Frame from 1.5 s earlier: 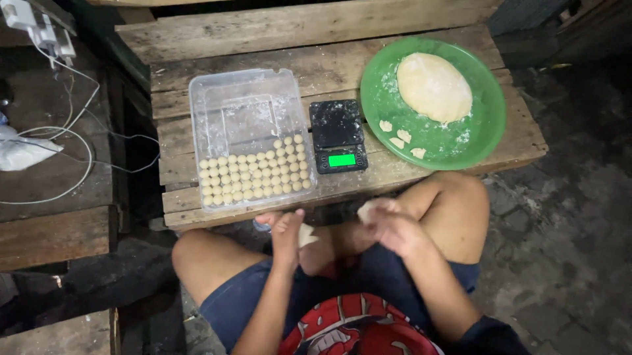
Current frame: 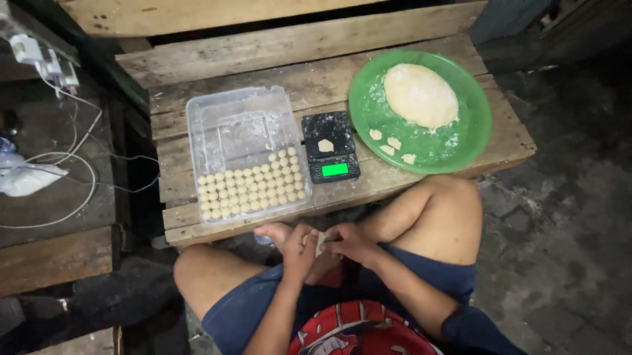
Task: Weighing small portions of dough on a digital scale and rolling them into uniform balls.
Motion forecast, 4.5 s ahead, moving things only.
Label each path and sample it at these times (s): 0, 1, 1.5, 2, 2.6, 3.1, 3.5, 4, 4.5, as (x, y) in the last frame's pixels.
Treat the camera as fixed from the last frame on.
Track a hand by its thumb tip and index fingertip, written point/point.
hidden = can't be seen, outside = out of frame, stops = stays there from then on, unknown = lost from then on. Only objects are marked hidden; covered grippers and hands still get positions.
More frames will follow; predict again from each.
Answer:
palm-sized lump of dough: (318, 243) (307, 237) stops
small flat dough piece: (326, 146) (326, 146) (326, 146) (326, 146) (326, 146) (326, 146) (326, 146) (331, 143) (422, 137)
left hand: (314, 228)/(315, 231) (316, 233)/(308, 224) (316, 233)/(309, 225) (319, 234)/(311, 225) (308, 223)/(309, 217) (302, 223)/(308, 220) (308, 223)/(311, 222) (313, 226)/(314, 223) (310, 222)/(312, 220)
right hand: (323, 248)/(324, 245) (345, 218)/(345, 213) (332, 138)/(333, 140) (328, 146)/(329, 146) (319, 235)/(321, 224) (341, 186)/(343, 181) (341, 144)/(344, 139) (334, 149)/(334, 135) (417, 144)/(423, 142)

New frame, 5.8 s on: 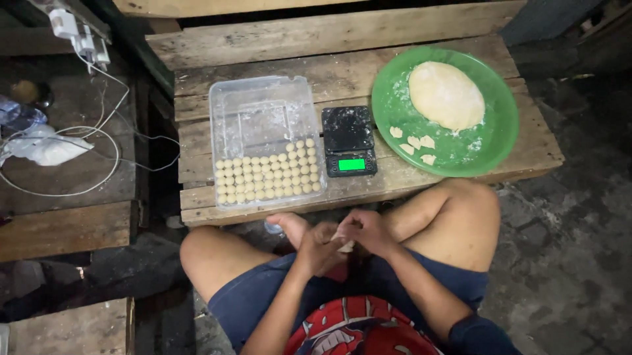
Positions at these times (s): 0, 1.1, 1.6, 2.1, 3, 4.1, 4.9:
palm-sized lump of dough: (344, 243) (334, 221) (336, 220) (329, 218) (343, 234) (336, 236) (310, 227)
left hand: (347, 243)/(342, 231) (334, 212)/(337, 211) (343, 214)/(348, 202) (318, 199)/(324, 211) (344, 229)/(342, 229) (343, 225)/(333, 232) (311, 203)/(304, 217)
right hand: (340, 230)/(343, 230) (339, 217)/(338, 216) (339, 222)/(344, 221) (332, 224)/(333, 213) (344, 228)/(342, 224) (342, 234)/(344, 231) (353, 146)/(358, 135)

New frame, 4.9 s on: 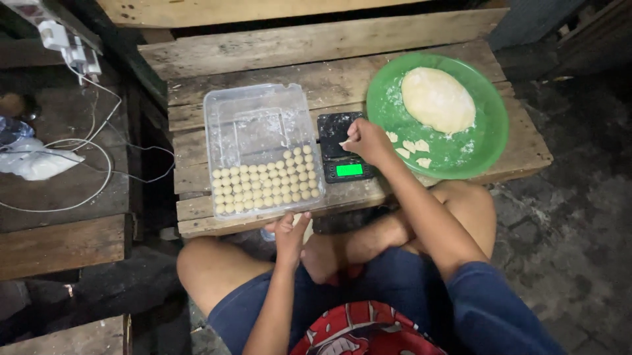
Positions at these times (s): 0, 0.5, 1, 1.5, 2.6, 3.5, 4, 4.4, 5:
palm-sized lump of dough: (307, 230) (307, 229) (323, 232) (328, 238) (329, 239) (330, 236) (332, 243) (330, 243) (330, 237)
left hand: (307, 206)/(301, 219) (311, 208)/(306, 221) (326, 222)/(326, 219) (326, 220)/(327, 213) (337, 236)/(333, 239) (334, 230)/(334, 233) (334, 226)/(337, 237) (331, 226)/(334, 234) (336, 234)/(335, 238)
right hand: (348, 148)/(353, 137) (349, 140)/(349, 137) (325, 233)/(328, 232) (332, 233)/(329, 232) (344, 130)/(352, 136) (346, 175)/(344, 173) (336, 236)/(337, 230) (337, 234)/(338, 231) (344, 225)/(343, 228)

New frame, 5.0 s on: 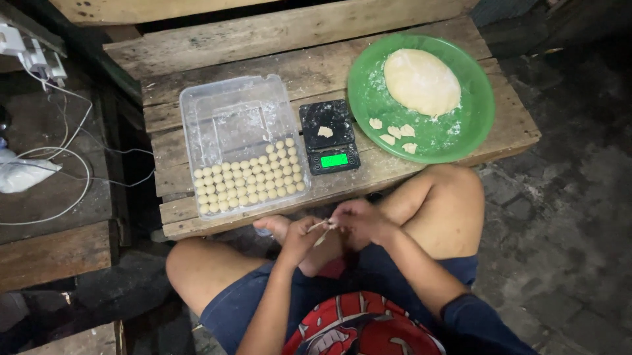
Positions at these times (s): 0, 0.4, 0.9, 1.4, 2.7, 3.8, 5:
left hand: (326, 228)/(327, 232) (320, 220)/(319, 224) (319, 219)/(322, 223) (322, 226)/(328, 231) (324, 222)/(324, 224) (313, 218)/(314, 210) (327, 228)/(327, 231)
right hand: (334, 219)/(334, 221) (338, 129)/(336, 131) (327, 187)/(328, 184) (331, 228)/(330, 225) (329, 223)/(331, 225) (329, 192)/(328, 186) (331, 228)/(334, 229)

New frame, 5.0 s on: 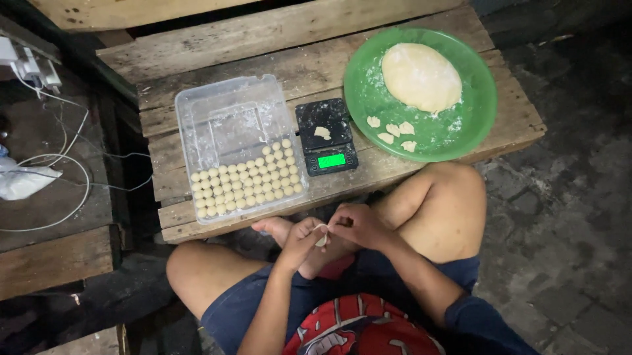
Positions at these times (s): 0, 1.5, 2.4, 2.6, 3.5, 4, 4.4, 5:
palm-sized lump of dough: (321, 237) (321, 229) (321, 232) (320, 231) (325, 231) (324, 238) (336, 215) (326, 231)
small flat dough piece: (322, 132) (322, 132) (380, 122) (424, 118) (421, 132) stops
left hand: (326, 227)/(327, 231) (326, 230)/(328, 230) (326, 227)/(326, 228) (325, 226)/(326, 227) (331, 234)/(330, 222) (334, 239)/(322, 225) (307, 222)/(312, 211) (325, 232)/(329, 232)
right hand: (330, 228)/(333, 229) (350, 134)/(348, 121) (376, 133)/(382, 122) (425, 122)/(426, 119) (330, 246)/(326, 217) (325, 229)/(330, 243) (338, 212)/(339, 206) (332, 225)/(331, 220)

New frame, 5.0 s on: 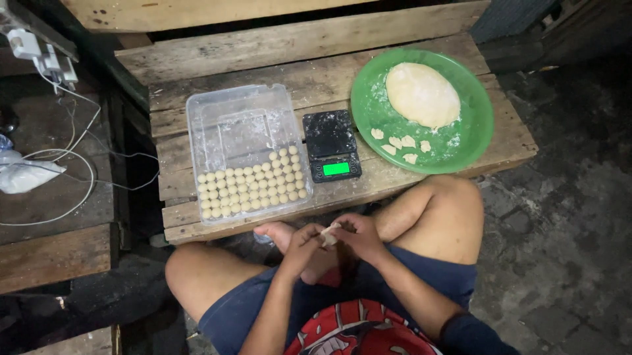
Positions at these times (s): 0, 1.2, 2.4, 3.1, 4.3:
palm-sized lump of dough: (328, 237) (314, 239) (320, 235) (322, 233) (308, 223)
small notched dough piece: hidden (345, 207) (330, 133) stops
left hand: (327, 238)/(331, 238) (309, 218)/(321, 234) (320, 227)/(320, 221) (327, 234)/(327, 233) (315, 221)/(312, 222)
right hand: (334, 231)/(333, 226) (353, 207)/(348, 202) (323, 233)/(322, 229) (326, 232)/(325, 227) (336, 129)/(337, 132)

